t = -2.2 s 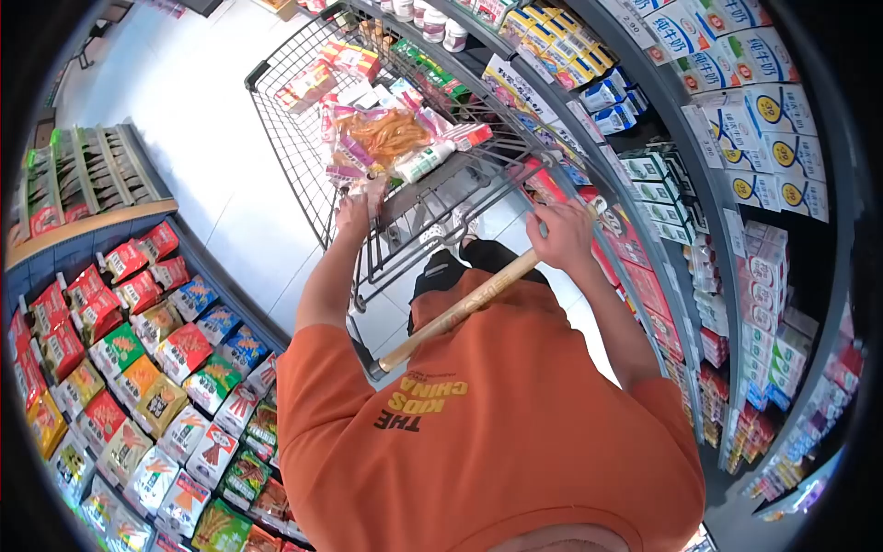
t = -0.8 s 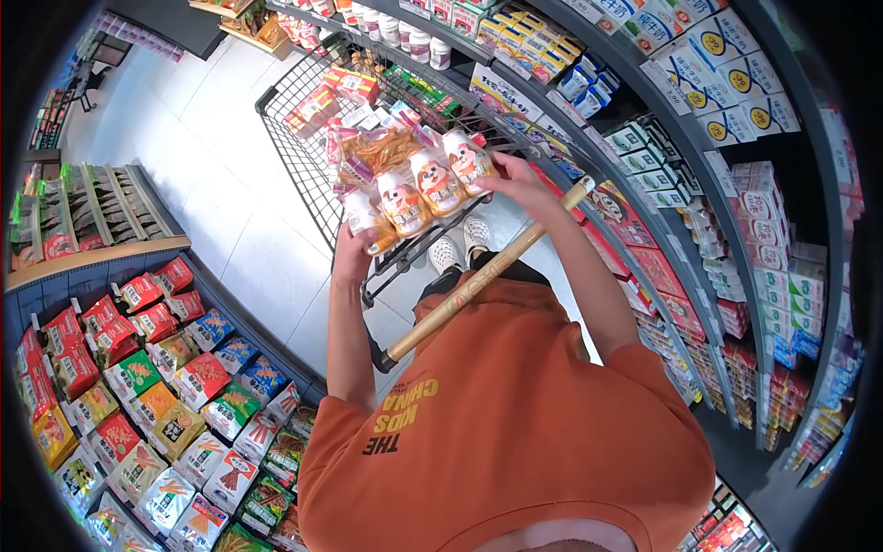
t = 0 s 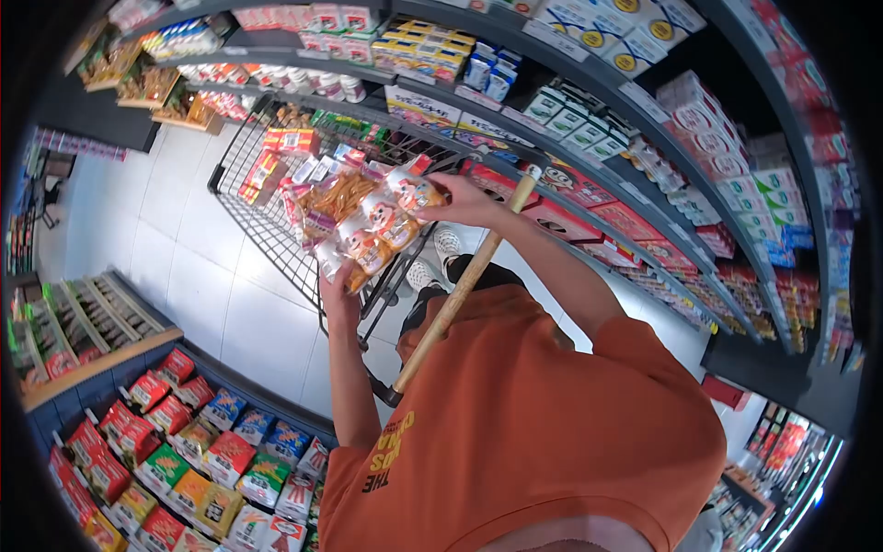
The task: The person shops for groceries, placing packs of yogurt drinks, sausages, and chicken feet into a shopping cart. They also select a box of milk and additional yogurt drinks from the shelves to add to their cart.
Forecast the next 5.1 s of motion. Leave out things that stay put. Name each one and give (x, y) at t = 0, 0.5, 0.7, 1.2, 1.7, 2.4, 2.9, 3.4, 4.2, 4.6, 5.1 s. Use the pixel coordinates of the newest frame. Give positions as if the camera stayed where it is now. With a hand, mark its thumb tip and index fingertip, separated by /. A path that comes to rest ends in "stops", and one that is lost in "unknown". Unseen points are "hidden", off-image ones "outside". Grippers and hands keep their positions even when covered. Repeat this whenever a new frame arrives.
wire shopping cart with wooden handle: (338, 200) (338, 200) (338, 200) (338, 200) (338, 200) (338, 200) (338, 200) (338, 200) (363, 196) (394, 210) (410, 218)
four-pack of orange and white cartoon yogurt bottles: (377, 226) (403, 217) (460, 198) (617, 198) (655, 221) (665, 189) (655, 187) stops
left hand: (352, 268)/(343, 252) (371, 258)/(358, 240) (421, 231)/(388, 203) (595, 218)/(576, 172) (654, 217)/(643, 191) (646, 181)/(645, 156) (638, 180)/(635, 155) (638, 203)/(640, 185) (438, 212)/(427, 212) (462, 238)/(452, 242) (509, 257)/(494, 259)
right hand: (417, 217)/(415, 187) (453, 203)/(451, 182) (521, 197)/(505, 157) (652, 225)/(644, 192) (672, 247)/(667, 231) (678, 211)/(689, 202) (668, 202)/(680, 196) (674, 234)/(684, 228) (596, 213)/(594, 209) (561, 199)/(559, 190) (537, 235)/(523, 197)

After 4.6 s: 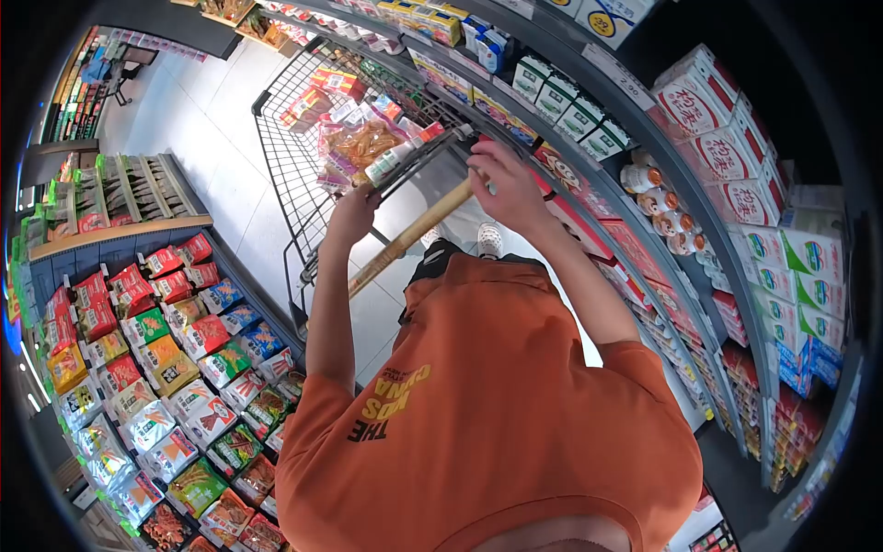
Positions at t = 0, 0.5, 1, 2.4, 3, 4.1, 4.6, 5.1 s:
wire shopping cart with wooden handle: (366, 159) (378, 168) (385, 173) (380, 173) (396, 204) (429, 240) (454, 224) (454, 224)
four-pack of white and green AD milk bottles: (388, 163) (388, 163) (388, 163) (388, 163) (388, 163) (460, 244) (434, 262) (688, 369)
left hand: (378, 195)/(375, 197) (414, 225)/(407, 224) (404, 207)/(398, 225) (399, 216)/(393, 238) (409, 260)/(400, 267) (449, 258)/(450, 228) (382, 286)/(376, 266) (647, 374)/(660, 332)
right hand: (474, 176)/(474, 166) (449, 211)/(448, 168) (462, 208)/(457, 169) (470, 216)/(460, 181) (484, 264)/(487, 228) (524, 327)/(521, 299) (553, 322)/(579, 280) (680, 384)/(693, 351)

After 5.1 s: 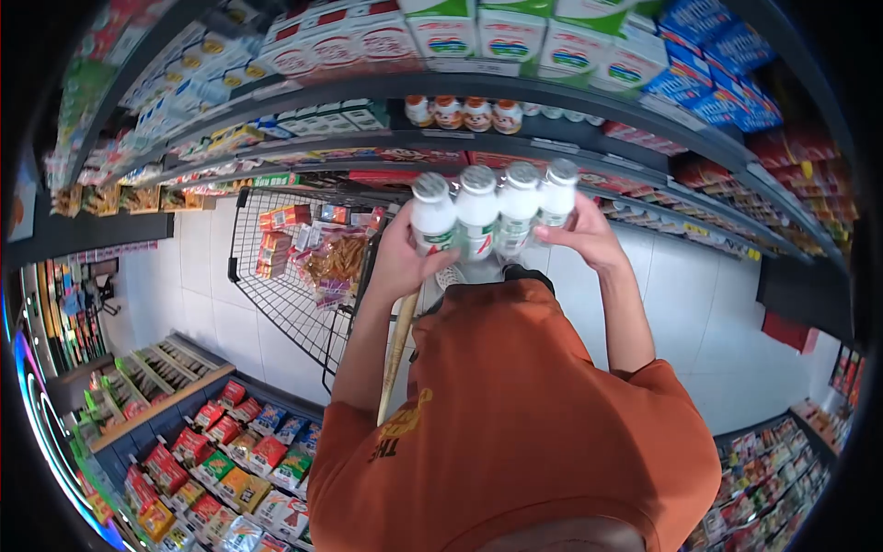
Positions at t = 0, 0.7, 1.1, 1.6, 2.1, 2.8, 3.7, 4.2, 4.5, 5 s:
wire shopping cart with wooden handle: (324, 262) (324, 262) (324, 262) (324, 262) (311, 262) (299, 280) (296, 279) (295, 282) (300, 279) (294, 284)
four-pack of white and green AD milk bottles: (495, 211) (585, 127) (577, 130) (569, 123) stops
left hand: (459, 252)/(443, 206) (551, 133)/(535, 107) (555, 128)/(540, 108) (467, 177)/(439, 141) (337, 276)/(333, 272) (343, 297)/(351, 301) stops
right hand: (539, 234)/(534, 191) (611, 146)/(625, 125) (599, 139)/(617, 127) (590, 166)/(611, 143) (381, 234)/(374, 220) (357, 285)/(338, 258) (356, 288)/(342, 262) (356, 290)/(342, 263) unknown

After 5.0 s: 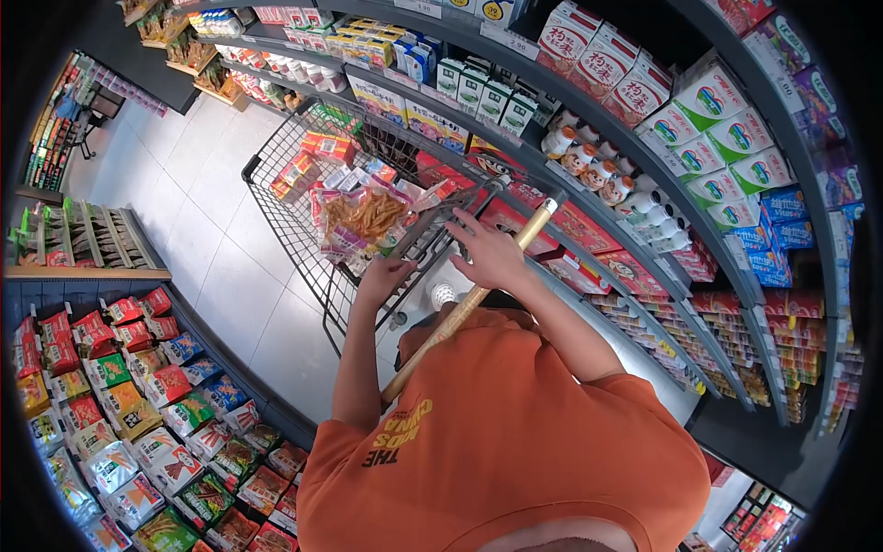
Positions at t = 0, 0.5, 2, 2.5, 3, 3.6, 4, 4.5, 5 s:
wire shopping cart with wooden handle: (367, 217) (368, 217) (369, 220) (377, 205) stops
four-pack of red milk cartons: (436, 193) (436, 193) (436, 193) (440, 199) (429, 192) (513, 210) (647, 276) (695, 284) (683, 273)
left hand: (414, 264)/(411, 271) (407, 260)/(401, 271) (404, 251)/(398, 252) (449, 203)/(435, 189) (437, 202)/(428, 196) (439, 199)/(439, 186) (634, 276)/(631, 250) (682, 271)/(683, 253) (667, 290)/(666, 270)
right hand: (457, 259)/(453, 226) (455, 260)/(451, 226) (453, 262)/(451, 237) (457, 260)/(461, 242) (459, 267)/(461, 249) (586, 228)/(574, 204) (667, 297)/(668, 279) (705, 308)/(714, 299) (699, 285)/(716, 281)

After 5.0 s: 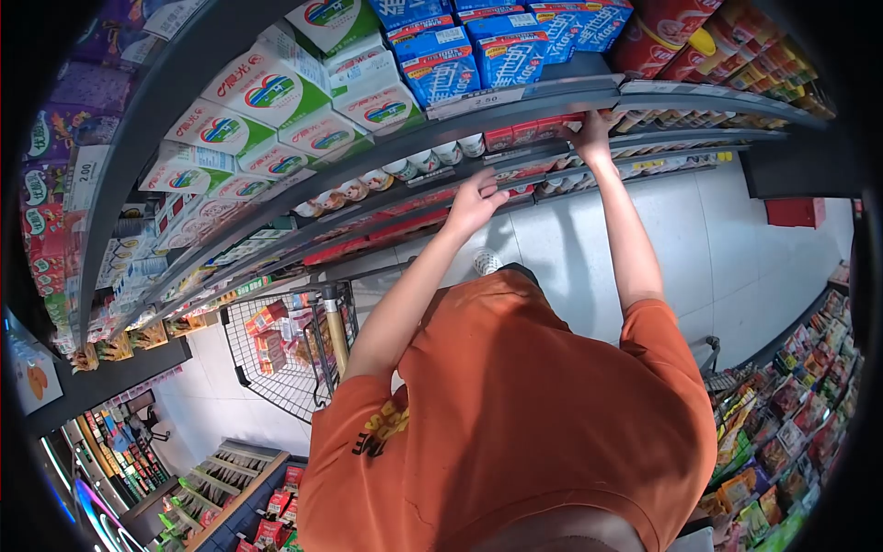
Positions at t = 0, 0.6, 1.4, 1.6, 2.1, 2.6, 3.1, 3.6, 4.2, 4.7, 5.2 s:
wire shopping cart with wooden handle: (290, 345) (290, 345) (290, 345) (296, 360) (295, 362) (278, 362) (252, 361) (238, 367) (217, 373) (208, 373) (202, 377)
left hand: (506, 195)/(493, 170) (515, 231)/(516, 216) (298, 351)/(286, 342) (295, 381)/(295, 377) (304, 392)/(325, 398) (283, 385)/(306, 393) (262, 387)/(280, 397) (244, 390)/(260, 395) (222, 397)/(234, 397) (213, 395)/(223, 397) (199, 393)/(207, 395)
right hand: (561, 124)/(574, 97) (552, 128)/(570, 97) (345, 297)/(335, 288) (307, 358)/(291, 349) (294, 372)/(276, 355) (266, 356)/(261, 349) (241, 359)/(241, 357) (221, 367)/(222, 365) (197, 378)/(199, 376) (184, 378)/(186, 377) (176, 374)/(177, 372)

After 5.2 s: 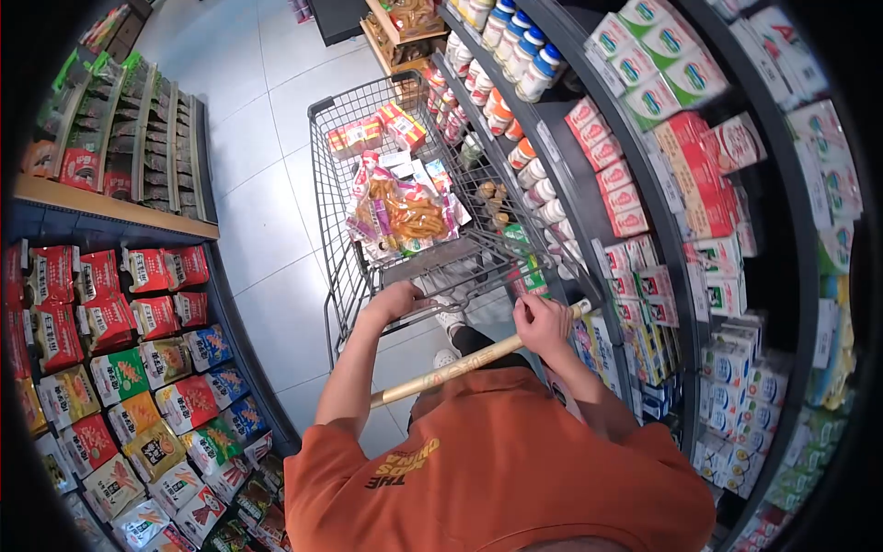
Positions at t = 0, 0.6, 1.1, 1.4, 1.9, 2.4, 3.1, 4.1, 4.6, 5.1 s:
wire shopping cart with wooden handle: (407, 214) (369, 155) (321, 92) (298, 62) (283, 29) (281, 3) outside outside outside outside
left hand: (435, 303)/(420, 301) (401, 245)/(389, 247) (350, 176)/(345, 183) (324, 135)/(320, 144) (303, 88)/(300, 97) (295, 53)/(292, 63) (289, 26)/(284, 37) (289, 21)/(287, 29) (293, 11)/(287, 22) (291, 7)/(287, 17)
right hand: (519, 303)/(525, 309) (478, 229)/(486, 235) (414, 147)/(425, 150) (376, 96)/(387, 101) (343, 51)/(358, 57) (334, 19)/(346, 25) outside outside stops

